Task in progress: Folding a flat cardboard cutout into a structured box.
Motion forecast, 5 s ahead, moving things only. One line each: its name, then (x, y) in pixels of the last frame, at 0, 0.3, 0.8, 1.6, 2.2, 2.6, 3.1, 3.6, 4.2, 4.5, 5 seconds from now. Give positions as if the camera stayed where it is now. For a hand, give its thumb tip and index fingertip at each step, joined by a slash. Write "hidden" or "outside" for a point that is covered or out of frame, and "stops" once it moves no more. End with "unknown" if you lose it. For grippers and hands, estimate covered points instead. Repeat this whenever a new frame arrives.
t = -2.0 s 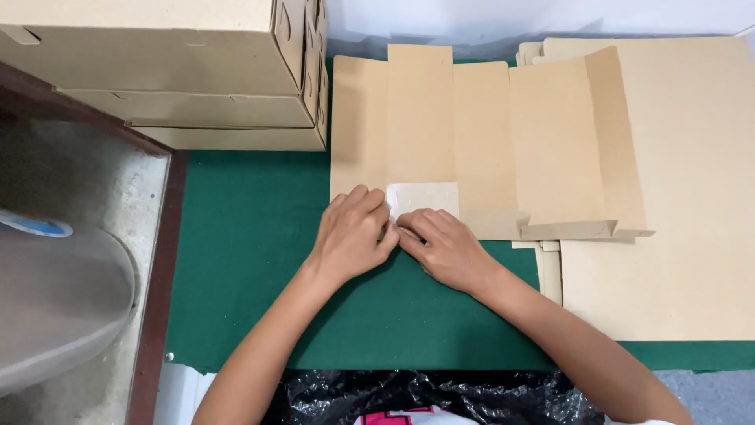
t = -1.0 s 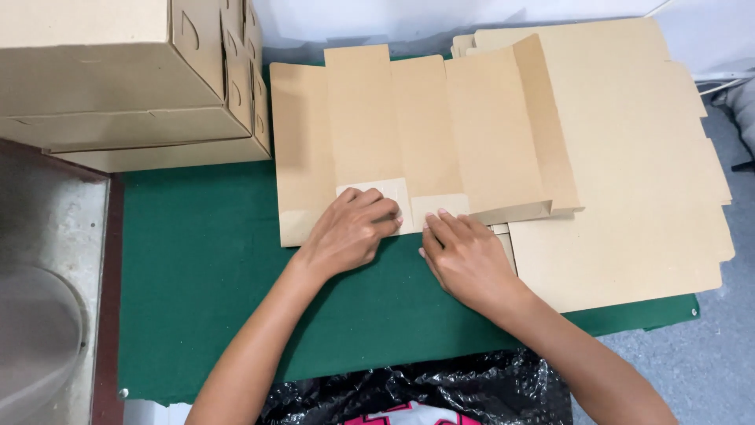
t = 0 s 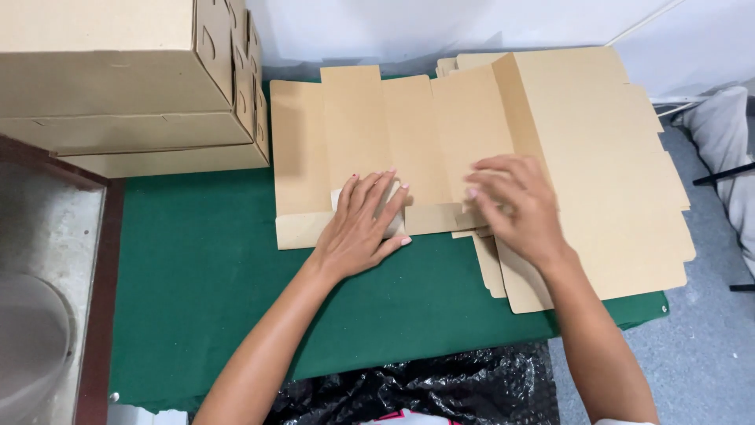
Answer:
creased brown cardboard box cutout: (410, 156) (411, 153) (463, 152) (418, 196) (430, 187) (411, 162) (410, 152) (409, 150) stops
left hand: (411, 237)/(409, 184) (408, 242)/(409, 199) (505, 260)/(544, 241) (397, 316)/(398, 306) (333, 216)/(347, 211) (337, 323)/(346, 248) (347, 259)/(334, 257) (340, 252)/(326, 239) (420, 236)/(400, 237) (418, 239)/(400, 238) (403, 249)/(396, 242)
right hand: (472, 193)/(464, 179) (520, 169)/(541, 143) (579, 208)/(599, 189) (527, 271)/(511, 252) (474, 308)/(460, 291) (441, 278)/(434, 264) (435, 252)/(442, 258) (427, 243)/(452, 242) (427, 245)/(451, 242) (426, 244)/(445, 229) (436, 258)/(442, 240)

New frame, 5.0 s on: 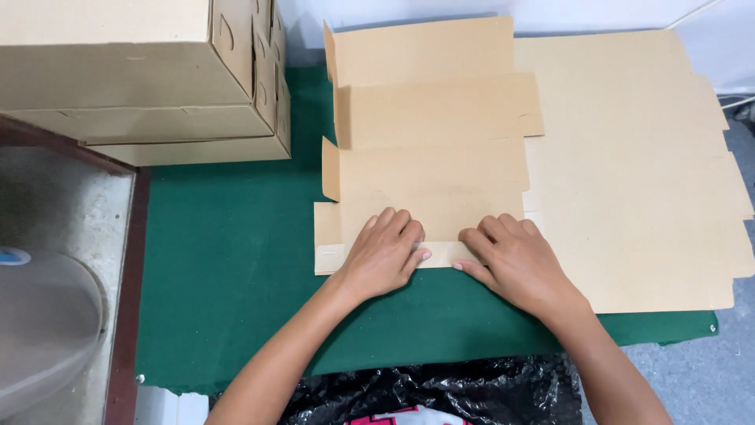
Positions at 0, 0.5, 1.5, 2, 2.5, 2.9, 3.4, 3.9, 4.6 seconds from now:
left hand: (424, 252)/(416, 244) (430, 259)/(417, 243) (389, 268)/(391, 244) (340, 260)/(339, 249) (328, 266)/(326, 257) (355, 270)/(357, 245) (417, 255)/(405, 244) (432, 260)/(410, 245) (434, 264)/(424, 248)
right hand: (458, 263)/(466, 244) (451, 259)/(457, 245) (441, 265)/(441, 245) (442, 262)/(441, 245) (442, 263)/(441, 244) (443, 261)/(442, 242) (446, 263)/(452, 238) (469, 264)/(475, 247) (440, 277)/(435, 246)

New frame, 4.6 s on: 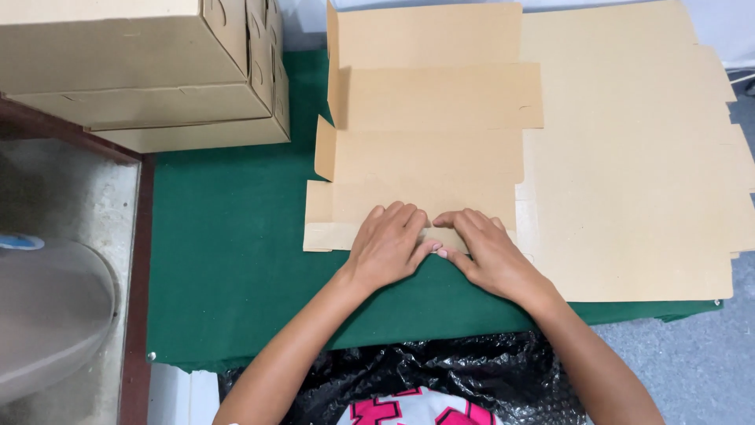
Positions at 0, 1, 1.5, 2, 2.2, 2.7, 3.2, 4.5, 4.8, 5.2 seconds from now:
creased brown cardboard box cutout: (426, 135) (424, 139) (423, 136) (419, 137) (418, 135) (419, 139) (431, 168) (481, 163) (478, 152) (475, 145)
left hand: (433, 243)/(423, 227) (408, 247)/(423, 231) (401, 246)/(416, 237) (433, 250)/(435, 228) (435, 251)/(434, 229) (455, 263)/(455, 254) (451, 297)/(457, 302) (336, 255)/(346, 233) (353, 255)/(347, 229) (360, 246)/(351, 234)
right hand: (439, 255)/(434, 225) (471, 249)/(465, 239) (484, 249)/(474, 244) (476, 248)/(454, 231) (478, 254)/(478, 227) (476, 266)/(470, 260) (585, 164)/(608, 134) (394, 257)/(388, 240) (377, 237)/(376, 223) (373, 248)/(374, 227)

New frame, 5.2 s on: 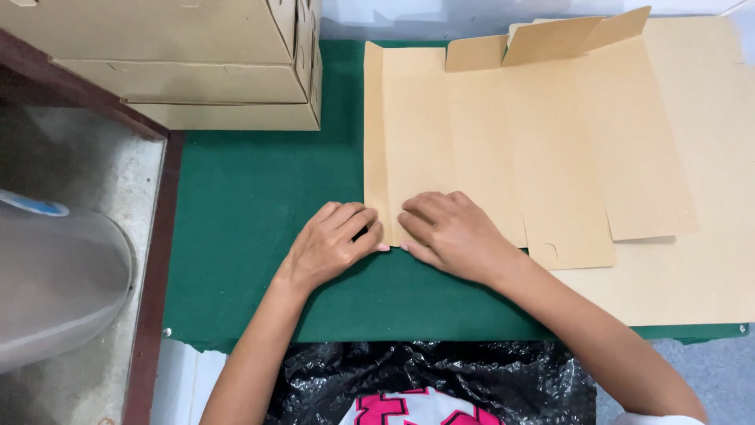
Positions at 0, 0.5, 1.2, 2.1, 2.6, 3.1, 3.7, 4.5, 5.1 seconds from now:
left hand: (389, 240)/(380, 228) (373, 235)/(371, 224) (373, 214)/(359, 217) (374, 213)/(373, 192) (378, 209)/(374, 193) (377, 210)/(369, 198) (391, 221)/(410, 200) (390, 209)/(395, 197) (405, 214)/(399, 212)
right hand: (402, 243)/(403, 222) (387, 241)/(391, 229) (391, 212)/(399, 215) (395, 209)/(392, 194) (398, 207)/(393, 192) (395, 208)/(395, 194) (461, 252)/(425, 229) (426, 230)/(423, 218) (432, 214)/(439, 214)

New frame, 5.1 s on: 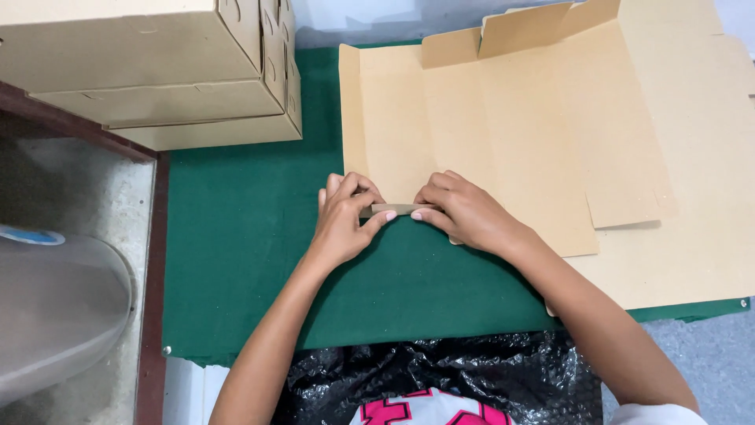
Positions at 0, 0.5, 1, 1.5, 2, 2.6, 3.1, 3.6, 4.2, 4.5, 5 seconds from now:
left hand: (390, 214)/(384, 213) (401, 208)/(378, 204) (400, 201)/(377, 192) (428, 188)/(423, 180) (435, 195)/(424, 185) (435, 204)/(434, 183) (433, 208)/(433, 183) (434, 207)/(446, 204) (460, 233)/(439, 207) (439, 216)/(436, 204) (449, 215)/(436, 201)
right hand: (415, 212)/(423, 211) (431, 203)/(437, 202) (427, 206)/(443, 187) (445, 199)/(442, 186) (447, 194)/(443, 184) (464, 207)/(454, 177) (491, 237)/(465, 207) (499, 239)/(492, 213) (502, 239)/(507, 208) (493, 231)/(471, 209) (487, 201)/(483, 191)

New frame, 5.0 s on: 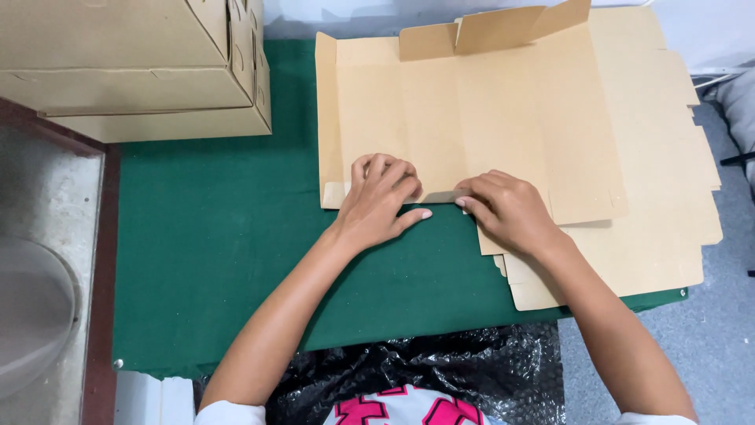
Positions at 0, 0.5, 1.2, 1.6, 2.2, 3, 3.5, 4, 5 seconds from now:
left hand: (424, 213)/(411, 199) (426, 195)/(417, 180) (435, 200)/(418, 192) (432, 203)/(430, 205) (435, 197)/(423, 185) (440, 200)/(430, 191) (439, 197)/(428, 187) (442, 201)/(433, 157) (455, 213)/(460, 211)
right hand: (460, 199)/(456, 190) (463, 197)/(462, 169) (468, 201)/(460, 182) (467, 201)/(458, 199) (461, 195)/(472, 166) (462, 198)/(463, 190) (459, 194)/(478, 195) (467, 197)/(484, 195) (506, 264)/(486, 221)

